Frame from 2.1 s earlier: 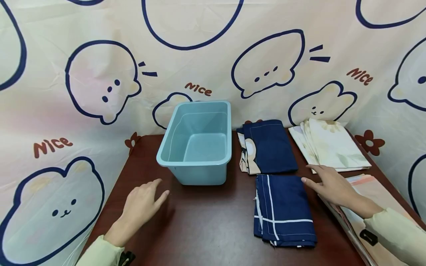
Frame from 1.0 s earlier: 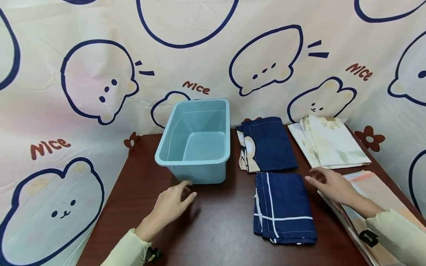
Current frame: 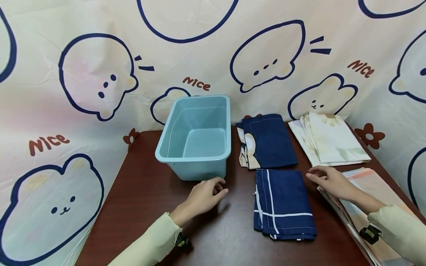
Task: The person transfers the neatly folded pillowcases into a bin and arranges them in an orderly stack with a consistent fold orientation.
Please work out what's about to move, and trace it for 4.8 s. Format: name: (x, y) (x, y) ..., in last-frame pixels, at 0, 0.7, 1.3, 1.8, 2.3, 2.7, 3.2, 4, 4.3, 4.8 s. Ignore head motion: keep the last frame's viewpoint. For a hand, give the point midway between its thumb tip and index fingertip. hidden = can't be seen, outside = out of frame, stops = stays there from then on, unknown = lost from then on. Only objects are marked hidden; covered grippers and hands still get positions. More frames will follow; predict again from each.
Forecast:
navy pillowcase with white stripes: (284, 203) (284, 203) (284, 203) (283, 204) (281, 203) (285, 204) (286, 204) (282, 203) (284, 199) (283, 194)
left hand: (222, 186) (241, 186) (251, 185) (253, 188) (254, 189) (260, 190) (265, 195) (262, 195) (263, 190) (261, 185)
right hand: (303, 173) (303, 174) (299, 178) (297, 184) (292, 188) (292, 187) (294, 187) (294, 186) (296, 184) (296, 176)

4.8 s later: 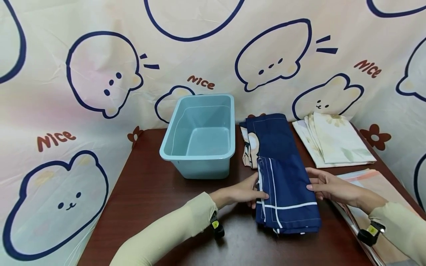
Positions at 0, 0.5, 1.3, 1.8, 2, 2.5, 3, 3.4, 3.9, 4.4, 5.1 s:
navy pillowcase with white stripes: (286, 194) (284, 186) (280, 174) (276, 165) (273, 161) (267, 151) (258, 146) (248, 141) (236, 137) (227, 135) (218, 129)
left hand: (265, 185) (262, 177) (258, 164) (252, 158) (250, 153) (242, 143) (231, 135) (225, 134) (214, 128) (206, 125) (197, 119)
right hand: (300, 176) (299, 169) (298, 158) (295, 149) (292, 144) (285, 135) (278, 128) (269, 126) (258, 122) (248, 120) (237, 115)

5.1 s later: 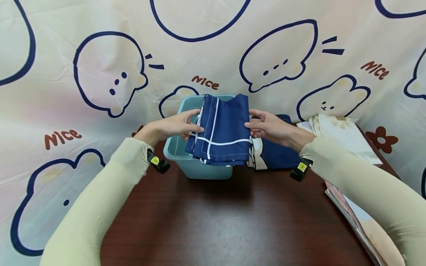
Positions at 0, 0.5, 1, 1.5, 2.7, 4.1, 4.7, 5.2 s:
navy pillowcase with white stripes: (222, 129) (214, 126) (209, 123) (207, 123) (205, 126) (206, 129) (205, 130) (211, 137)
left hand: (201, 119) (195, 116) (189, 113) (188, 114) (186, 119) (187, 125) stops
right hand: (241, 116) (232, 113) (228, 111) (225, 111) (220, 114) (220, 118) stops

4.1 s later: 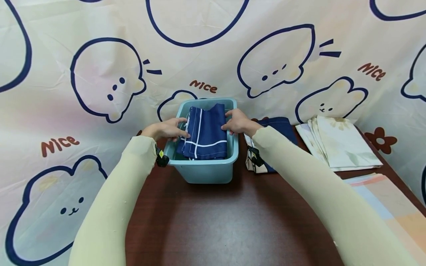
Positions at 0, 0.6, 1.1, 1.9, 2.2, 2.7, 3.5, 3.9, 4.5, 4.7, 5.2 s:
navy pillowcase with white stripes: (204, 133) (204, 134) (210, 140) (216, 146) stops
left hand: (186, 128) (186, 129) (188, 131) (186, 127) (187, 126) (190, 127) (197, 134) (199, 138) (207, 144) (209, 146) (218, 150)
right hand: (218, 121) (218, 122) (218, 121) (217, 121) (219, 120) (221, 122) (234, 130) (242, 133) (249, 137) (252, 139) (263, 142)

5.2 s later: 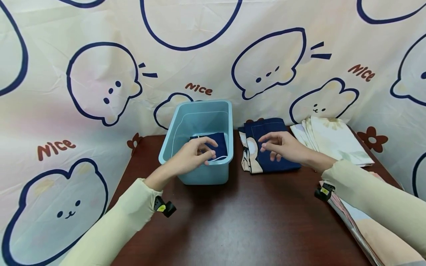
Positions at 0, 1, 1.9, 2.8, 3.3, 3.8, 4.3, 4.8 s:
left hand: (212, 151) (235, 154) (253, 163) (257, 167) (257, 159) (257, 157) (252, 154) (250, 152)
right hand: (257, 143) (267, 142) (273, 142) (281, 140) (285, 139) stops

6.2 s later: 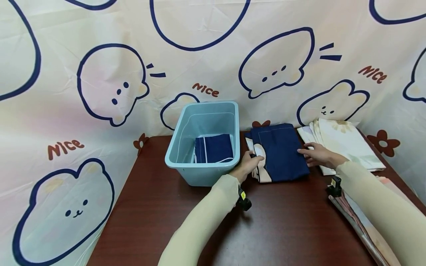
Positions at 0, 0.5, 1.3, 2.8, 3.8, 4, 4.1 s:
navy pillowcase with cartoon print: (278, 153) (280, 161) (284, 164) stops
left hand: (253, 154) (254, 158) (257, 157) (257, 161) stops
right hand: (297, 147) (298, 153) (302, 159) stops

